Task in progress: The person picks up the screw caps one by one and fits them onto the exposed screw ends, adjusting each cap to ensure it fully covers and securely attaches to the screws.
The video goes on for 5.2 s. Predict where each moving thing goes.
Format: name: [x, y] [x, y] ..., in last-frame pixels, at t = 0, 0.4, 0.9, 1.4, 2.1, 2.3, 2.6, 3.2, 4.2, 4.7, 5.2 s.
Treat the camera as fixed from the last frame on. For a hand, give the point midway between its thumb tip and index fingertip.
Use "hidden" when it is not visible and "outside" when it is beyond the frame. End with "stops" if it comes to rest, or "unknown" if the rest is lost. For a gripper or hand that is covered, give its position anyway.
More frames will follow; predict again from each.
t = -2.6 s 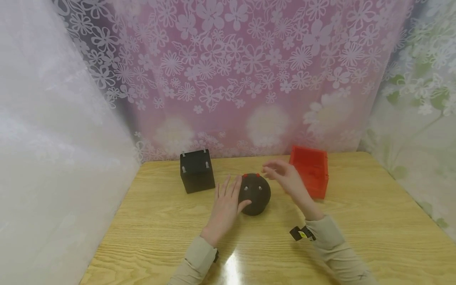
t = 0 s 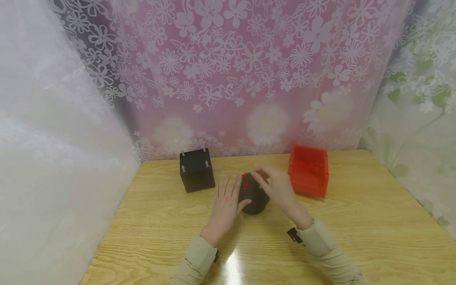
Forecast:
small red screw cap: hidden hidden hidden hidden hidden hidden hidden hidden [298, 161] [289, 162] [276, 169]
right hand: [256, 174] [266, 166] [288, 153] [302, 141] [310, 159] [314, 162] [314, 163] [313, 163] [302, 161] [293, 161] [280, 169]

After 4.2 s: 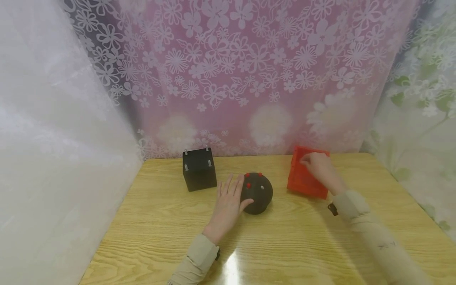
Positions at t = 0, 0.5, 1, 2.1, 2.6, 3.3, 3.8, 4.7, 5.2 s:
small red screw cap: [301, 162] [293, 164] [280, 170] [266, 182] [266, 183] [266, 182] [271, 181] stops
right hand: [305, 162] [296, 162] [283, 169] [267, 183] [267, 185] [267, 184] [272, 178] [269, 191] [268, 190]

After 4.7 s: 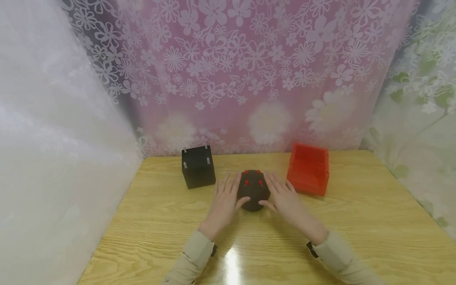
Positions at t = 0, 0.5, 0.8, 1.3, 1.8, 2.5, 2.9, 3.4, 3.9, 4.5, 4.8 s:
black ball with screws: [254, 191] [253, 190] [254, 188] [254, 182] [252, 175] [252, 168] stops
right hand: [267, 188] [267, 188] [267, 185] [266, 178] [265, 171] [264, 164] [264, 162] [265, 158] [247, 153] [221, 163] [216, 162]

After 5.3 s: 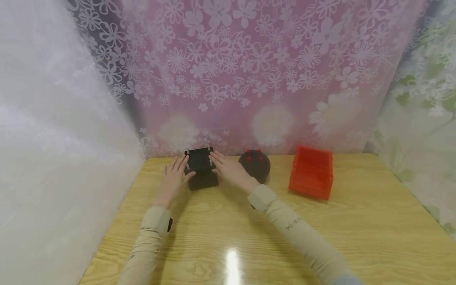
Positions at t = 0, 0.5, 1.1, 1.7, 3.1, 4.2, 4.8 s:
black cube with screws: [201, 169] [202, 172] [204, 177] [209, 182] [223, 189] [230, 203] [244, 200]
right hand: [216, 164] [217, 168] [220, 172] [225, 178] [240, 188] [250, 204] [261, 200]

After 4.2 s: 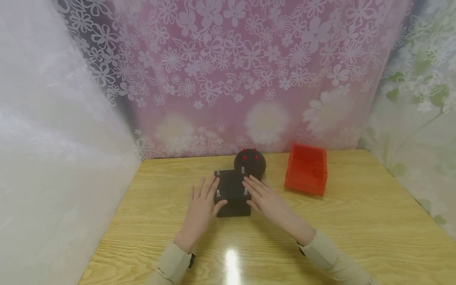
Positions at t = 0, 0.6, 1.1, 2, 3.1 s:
black cube with screws: [232, 193] [244, 189] [253, 185] [256, 186] [257, 184]
left hand: [228, 189] [239, 186] [248, 182] [250, 183] [253, 180]
right hand: [250, 193] [261, 188] [270, 183] stops

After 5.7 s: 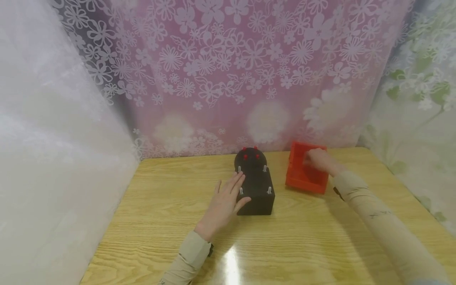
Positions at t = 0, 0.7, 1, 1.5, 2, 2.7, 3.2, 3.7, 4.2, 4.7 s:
small red screw cap: hidden [302, 153] [301, 151] [296, 148] [280, 152] [249, 153] [239, 164] [238, 169] stops
right hand: [308, 163] [306, 153] [306, 149] [299, 146] [284, 148] [254, 154] [245, 164] [243, 167] [243, 170] [258, 148]

